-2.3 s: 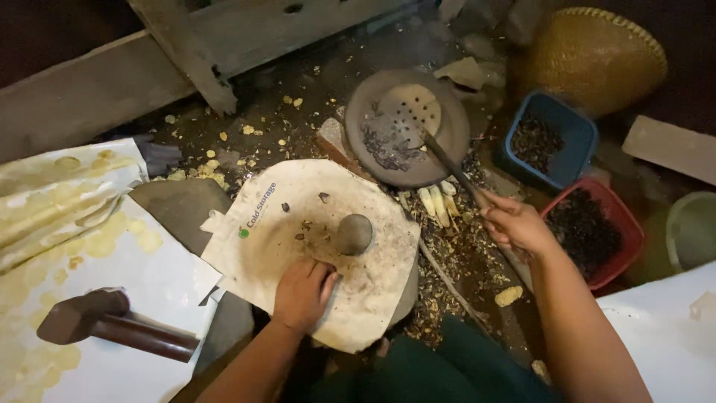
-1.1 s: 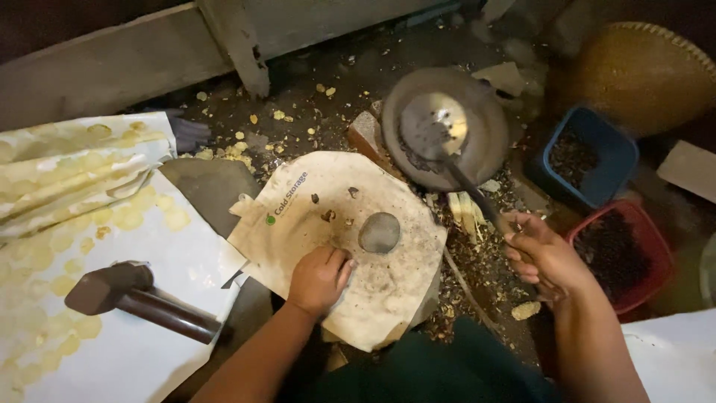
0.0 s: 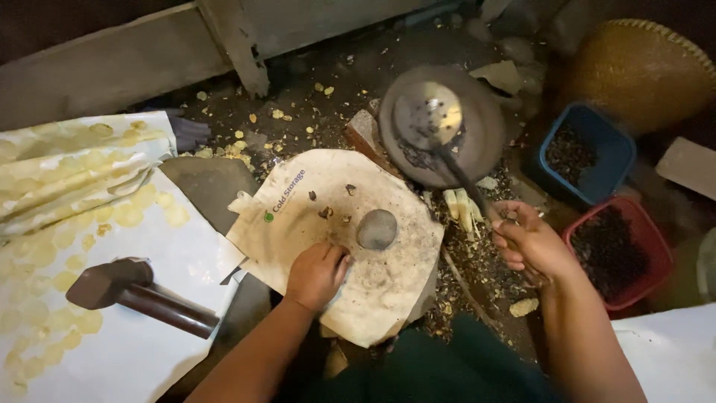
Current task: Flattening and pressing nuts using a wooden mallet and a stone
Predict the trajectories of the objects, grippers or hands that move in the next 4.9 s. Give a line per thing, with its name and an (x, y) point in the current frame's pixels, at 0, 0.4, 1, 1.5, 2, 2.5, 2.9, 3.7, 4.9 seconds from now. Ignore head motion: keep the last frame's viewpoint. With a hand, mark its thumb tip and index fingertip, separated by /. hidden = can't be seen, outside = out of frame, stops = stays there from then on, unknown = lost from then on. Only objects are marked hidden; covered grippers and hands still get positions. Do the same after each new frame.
perforated metal ladle: (440, 149) (447, 149) (427, 142) (433, 121) (425, 131) stops
round grey stone: (376, 229) (376, 229) (376, 229) (376, 229) (371, 235) (406, 241) (403, 240) (382, 239) (399, 235)
left hand: (350, 258)/(344, 255) (350, 259)/(343, 256) (326, 187)/(337, 182) (325, 203)/(332, 206) (296, 232)/(304, 231) (363, 254)/(368, 249) (367, 254)/(371, 245) (341, 247)/(346, 236) (331, 232)/(331, 230)
right hand: (495, 224)/(494, 204) (501, 227)/(502, 208) (495, 236)/(495, 214) (488, 214)/(491, 192) (381, 251)/(360, 223) (399, 253)/(404, 229) (397, 254)/(404, 228) (377, 251)/(384, 229) (392, 252)/(402, 231)

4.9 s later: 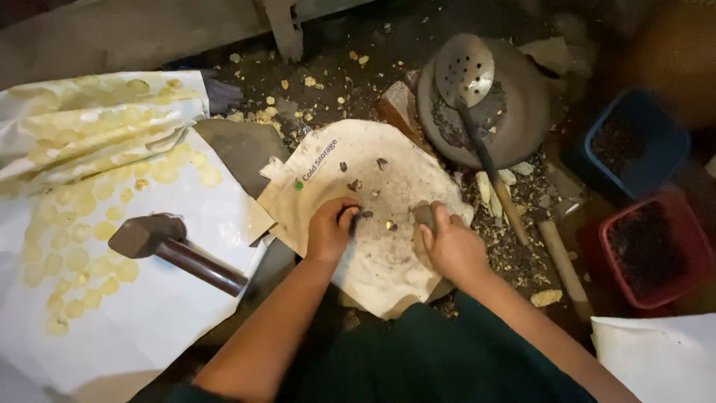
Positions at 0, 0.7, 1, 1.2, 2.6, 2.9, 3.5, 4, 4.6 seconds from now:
perforated metal ladle: (463, 110) (463, 110) (463, 110) (463, 110) (508, 132) (504, 122) (519, 115) (513, 114) (489, 126)
left hand: (356, 209)/(355, 206) (368, 219)/(370, 210) (359, 202)/(363, 193) (354, 194)/(364, 187) (384, 264)/(380, 232) (385, 263)/(380, 233) (386, 262)/(380, 233) (386, 262)/(381, 232) (385, 259)/(384, 238)
right hand: (417, 233)/(429, 213) (419, 239)/(430, 213) (401, 244)/(398, 218) (381, 242)/(380, 234) (522, 244)/(532, 215) (522, 237)/(529, 206) (535, 244)/(545, 210) (525, 236)/(534, 204) (526, 219)/(529, 201)

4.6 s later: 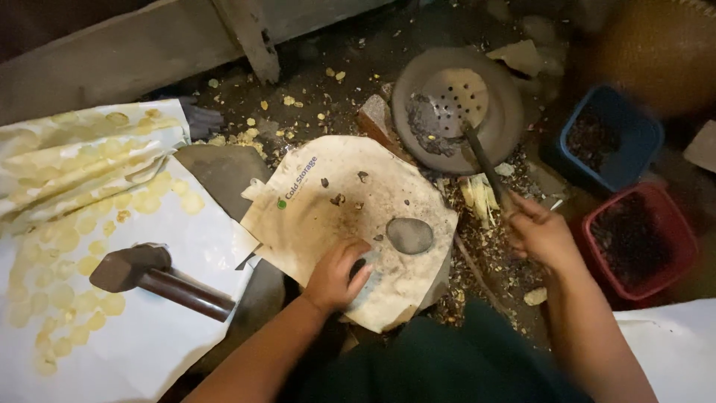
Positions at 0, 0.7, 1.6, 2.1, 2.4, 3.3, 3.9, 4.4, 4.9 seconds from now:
perforated metal ladle: (467, 129) (474, 136) (459, 137) (452, 145) (456, 137) (432, 163) (453, 122) stops
round grey stone: (409, 235) (409, 235) (409, 235) (409, 235) (409, 235) (409, 235) (409, 235) (402, 218) (380, 218)
left hand: (374, 268)/(371, 248) (358, 243)/(354, 235) (356, 242)/(353, 234) (356, 242)/(354, 236) (356, 241)/(352, 236) (370, 229)/(347, 197) (353, 230)/(351, 223) (345, 241)/(343, 227) (350, 233)/(351, 226)
right hand: (509, 218)/(512, 200) (527, 219)/(517, 206) (514, 221)/(504, 200) (512, 223)/(498, 206) (515, 221)/(504, 201) (522, 260)/(511, 227) (498, 204)/(494, 177) (399, 239)/(405, 208) (375, 233)/(384, 210)

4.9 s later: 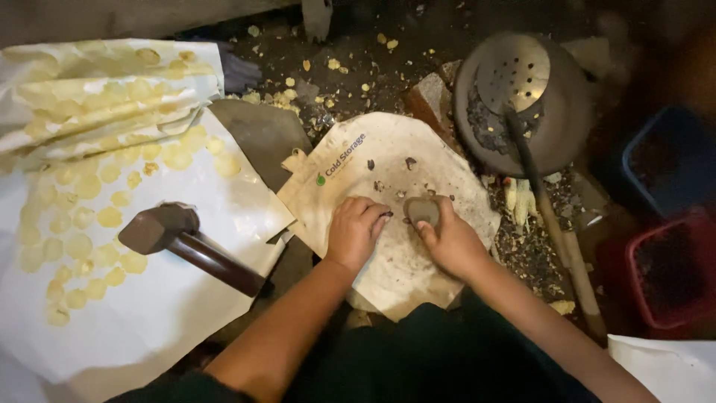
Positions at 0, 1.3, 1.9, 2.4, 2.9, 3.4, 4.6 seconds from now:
round grey stone: (422, 210) (397, 205) (395, 238) (400, 239) (382, 247) (412, 221) (425, 240)
handful of yellow shelled nuts: hidden hidden hidden hidden hidden (400, 230) (381, 244)
left hand: (386, 220)/(388, 213) (386, 253)/(386, 245) (380, 251)/(368, 218) (381, 258)/(367, 220) (373, 260)/(362, 225) (370, 247)/(369, 242) (379, 229)/(400, 223)
right hand: (417, 227)/(427, 202) (397, 221)/(406, 197) (390, 259)/(397, 227) (397, 262)/(401, 229) (389, 269)/(390, 238) (406, 232)/(410, 223) (419, 230)/(415, 223)

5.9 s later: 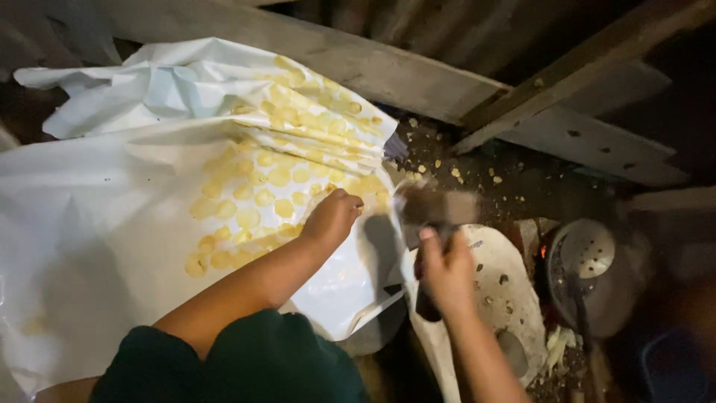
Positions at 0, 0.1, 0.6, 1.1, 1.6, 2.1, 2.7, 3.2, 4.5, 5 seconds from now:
dark brown mallet: (436, 224) (459, 210) (378, 210) (404, 177) (376, 211) (395, 184) (409, 176) (346, 208) (346, 199) (353, 205)
handful of yellow shelled nuts: (359, 207) (359, 204) (341, 205) (320, 206) (299, 207) (297, 206) hidden hidden hidden hidden
left hand: (356, 212)/(361, 204) (358, 211)/(361, 203) (300, 213)/(310, 201) (299, 213)/(308, 201) (299, 212)/(298, 202) (297, 211)/(296, 205) (332, 209)/(330, 202) (299, 231)/(281, 197) (309, 245)/(285, 205) (310, 245)/(286, 205)
right hand: (420, 233)/(426, 239) (437, 223)/(430, 237) (366, 224)/(386, 225) (386, 189)/(406, 190) (364, 220)/(383, 221) (376, 198)/(392, 202) (396, 195)/(404, 204) (341, 224)/(360, 223) (337, 213)/(359, 210) (347, 222)/(365, 222)

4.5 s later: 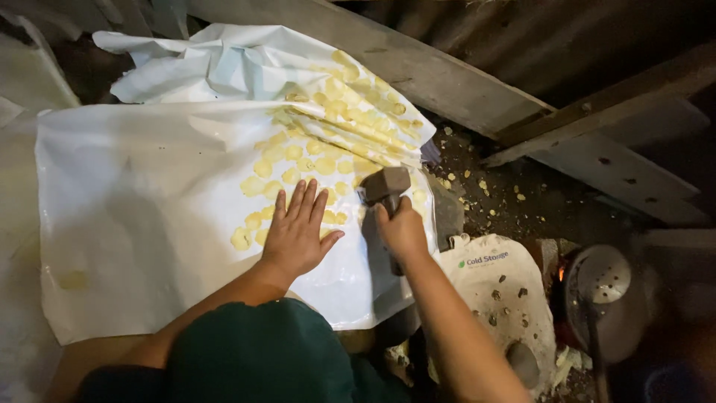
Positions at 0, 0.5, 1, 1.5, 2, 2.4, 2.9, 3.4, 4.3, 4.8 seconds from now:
perforated metal ladle: (588, 305) (588, 305) (588, 305) (586, 302) (664, 345) (599, 333) (645, 352) (612, 330) (620, 336) (640, 341)
dark brown mallet: (387, 195) (392, 202) (379, 274) (388, 283) stops
left hand: (346, 234)/(326, 193) (346, 235)/(327, 194) (331, 229)/(318, 188) (326, 228)/(339, 177) (479, 385)/(486, 372) (472, 386)/(461, 370) (484, 390)/(473, 376) (487, 390)/(476, 377) (480, 386)/(470, 375) (477, 385)/(467, 373)
right hand: (375, 208)/(393, 208) (381, 218)/(397, 220) (370, 294)/(388, 278) (579, 363)/(590, 380) outside/(660, 398) outside outside outside/(617, 392) outside outside

